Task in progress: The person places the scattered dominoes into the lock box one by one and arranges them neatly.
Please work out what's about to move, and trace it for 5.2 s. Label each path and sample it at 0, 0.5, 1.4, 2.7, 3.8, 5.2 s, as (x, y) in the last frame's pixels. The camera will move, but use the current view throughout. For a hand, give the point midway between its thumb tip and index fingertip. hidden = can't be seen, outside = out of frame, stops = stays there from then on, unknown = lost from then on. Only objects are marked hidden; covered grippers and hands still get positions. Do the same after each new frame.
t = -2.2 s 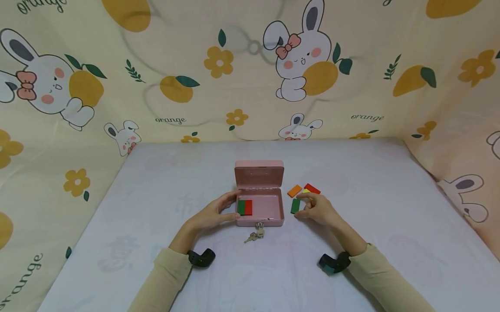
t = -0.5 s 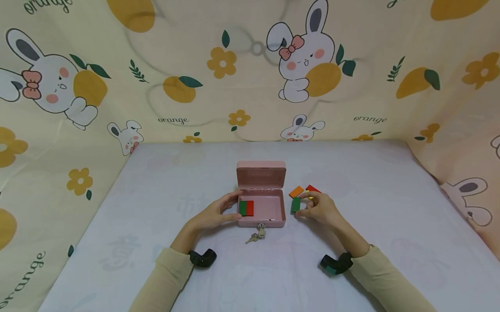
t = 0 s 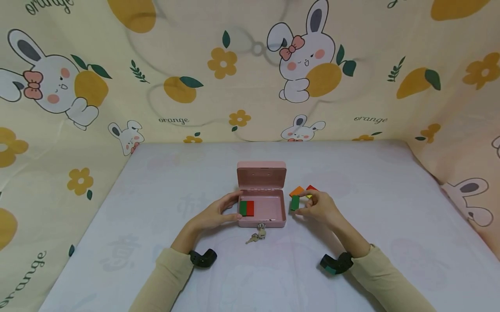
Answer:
green domino: (295, 204) (292, 202) (284, 200) (276, 200) (266, 201) (255, 203)
right hand: (304, 204) (301, 204) (292, 201) (284, 201) (275, 201) (263, 204)

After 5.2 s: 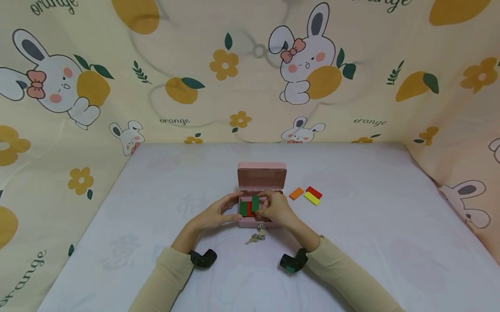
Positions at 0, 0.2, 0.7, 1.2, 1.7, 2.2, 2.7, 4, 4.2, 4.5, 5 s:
right hand: (263, 205) (264, 205) (266, 207) (265, 208) (264, 209) (264, 210) (263, 210) (269, 207) (275, 206) (287, 202) (300, 198)

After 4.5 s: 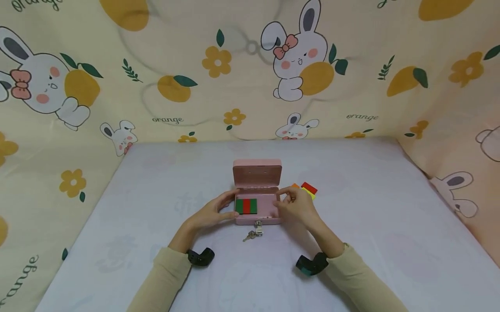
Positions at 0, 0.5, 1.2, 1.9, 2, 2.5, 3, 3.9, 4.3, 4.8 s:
orange domino: (295, 185) (295, 185) (292, 190) (290, 194) (290, 194) (290, 194) (290, 193) (291, 194) (289, 196) (280, 200)
right hand: (283, 199) (295, 195) (300, 190) (299, 194) (299, 195) (298, 196) (298, 195) (299, 195) (296, 197) (289, 202)

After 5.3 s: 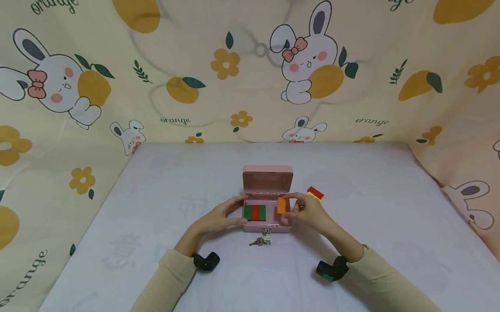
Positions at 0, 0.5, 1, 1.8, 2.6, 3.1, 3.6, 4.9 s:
orange domino: (281, 205) (277, 207) (273, 208) (271, 211) stops
right hand: (290, 206) (285, 208) (281, 208) (279, 212) (278, 213) (278, 213) (280, 214) (293, 209)

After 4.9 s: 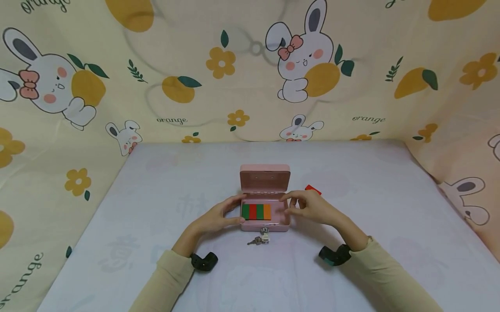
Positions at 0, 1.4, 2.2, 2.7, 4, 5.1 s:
right hand: (291, 208) (303, 203) (313, 199) (316, 195) (322, 190) (319, 191)

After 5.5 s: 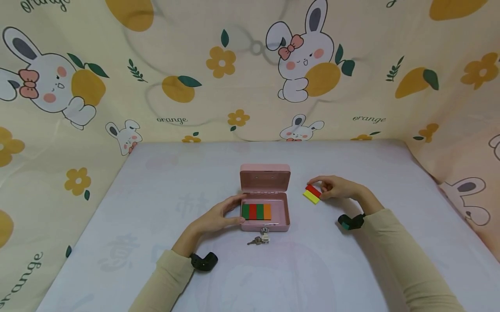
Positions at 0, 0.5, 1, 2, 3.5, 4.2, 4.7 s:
red domino: (313, 190) (314, 189) (314, 189) (315, 189) (309, 194) (304, 198) (300, 200)
right hand: (319, 192) (321, 191) (323, 190) (324, 190) (318, 196) (312, 200) (309, 203)

